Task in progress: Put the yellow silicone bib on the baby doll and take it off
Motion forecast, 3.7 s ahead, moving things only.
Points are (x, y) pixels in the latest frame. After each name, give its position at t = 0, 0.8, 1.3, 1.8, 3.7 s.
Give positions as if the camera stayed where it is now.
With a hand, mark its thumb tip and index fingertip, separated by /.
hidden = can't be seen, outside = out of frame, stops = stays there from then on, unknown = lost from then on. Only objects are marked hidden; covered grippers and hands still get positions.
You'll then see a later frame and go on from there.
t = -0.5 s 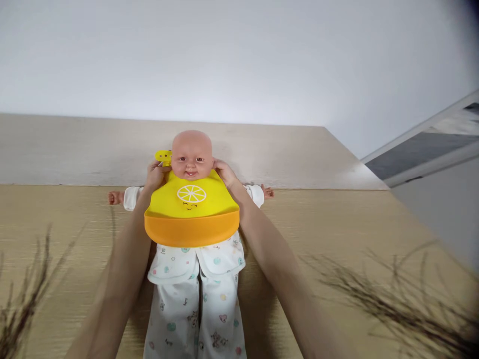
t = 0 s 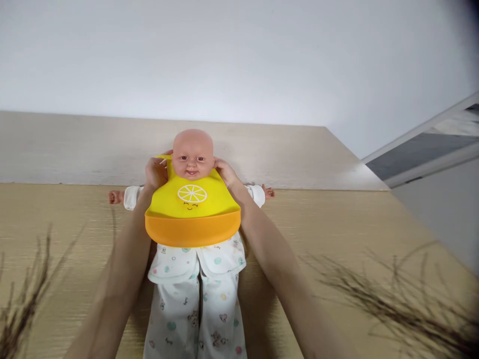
left hand: (166, 157)/(171, 154) (174, 157)/(170, 158) (172, 156)/(166, 162) (173, 157)/(166, 160) (168, 160)/(165, 153)

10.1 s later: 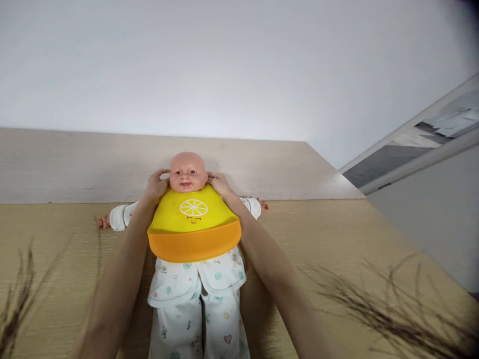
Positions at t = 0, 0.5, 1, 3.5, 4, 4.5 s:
baby doll in white pajamas: (196, 264) (195, 259) (187, 268) stops
left hand: (174, 182)/(174, 175) (171, 180)/(173, 178) (154, 162)/(154, 156) unknown
right hand: (204, 181)/(197, 178) (209, 184)/(200, 180) (229, 184)/(218, 172) unknown

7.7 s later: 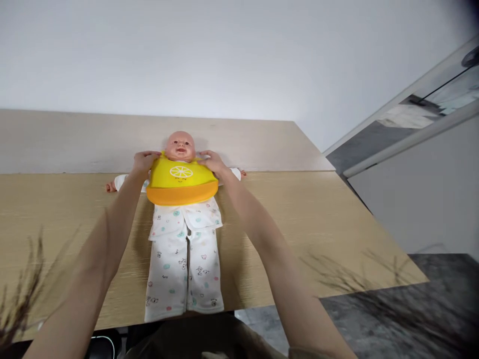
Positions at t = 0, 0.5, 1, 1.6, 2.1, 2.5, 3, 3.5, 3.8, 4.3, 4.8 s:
left hand: (160, 156)/(159, 155) (161, 159)/(160, 156) (163, 156)/(160, 156) (156, 152)/(154, 149) (146, 182)/(147, 177) (145, 173)/(145, 171) (154, 190)/(149, 182) (157, 196)/(153, 186) (156, 194)/(153, 184) (150, 206)/(138, 193) (151, 232)/(141, 214)
right hand: (197, 153)/(198, 154) (197, 158)/(198, 155) (211, 168)/(206, 159) (205, 154)/(204, 153) (208, 180)/(212, 174) (207, 177)/(212, 173) (203, 188)/(206, 180) unknown

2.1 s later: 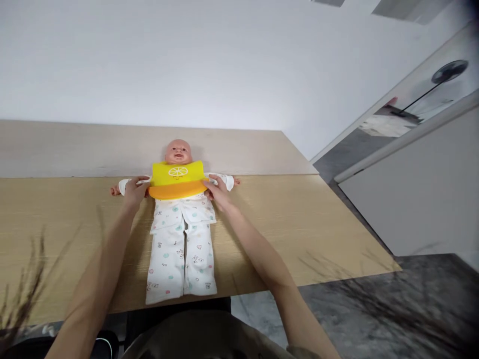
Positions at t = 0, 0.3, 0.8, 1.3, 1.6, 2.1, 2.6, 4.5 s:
left hand: (149, 184)/(150, 180) (148, 176)/(148, 174) (156, 191)/(152, 184) (159, 196)/(156, 187) (158, 195)/(155, 186) (152, 205)/(142, 194) (153, 229)/(144, 213) (153, 228)/(147, 221)

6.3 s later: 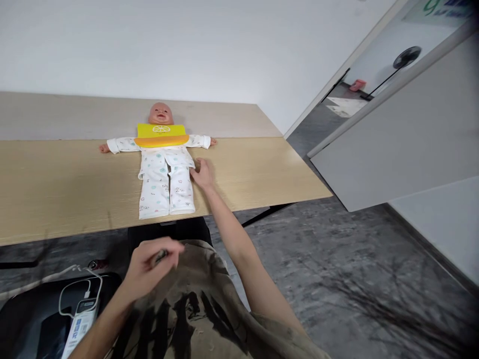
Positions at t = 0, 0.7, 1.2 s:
left hand: (172, 249)/(177, 247) (173, 230)/(179, 213) (175, 221)/(175, 209)
right hand: (192, 169)/(195, 160) (191, 199)/(191, 188) (193, 206)/(188, 201)

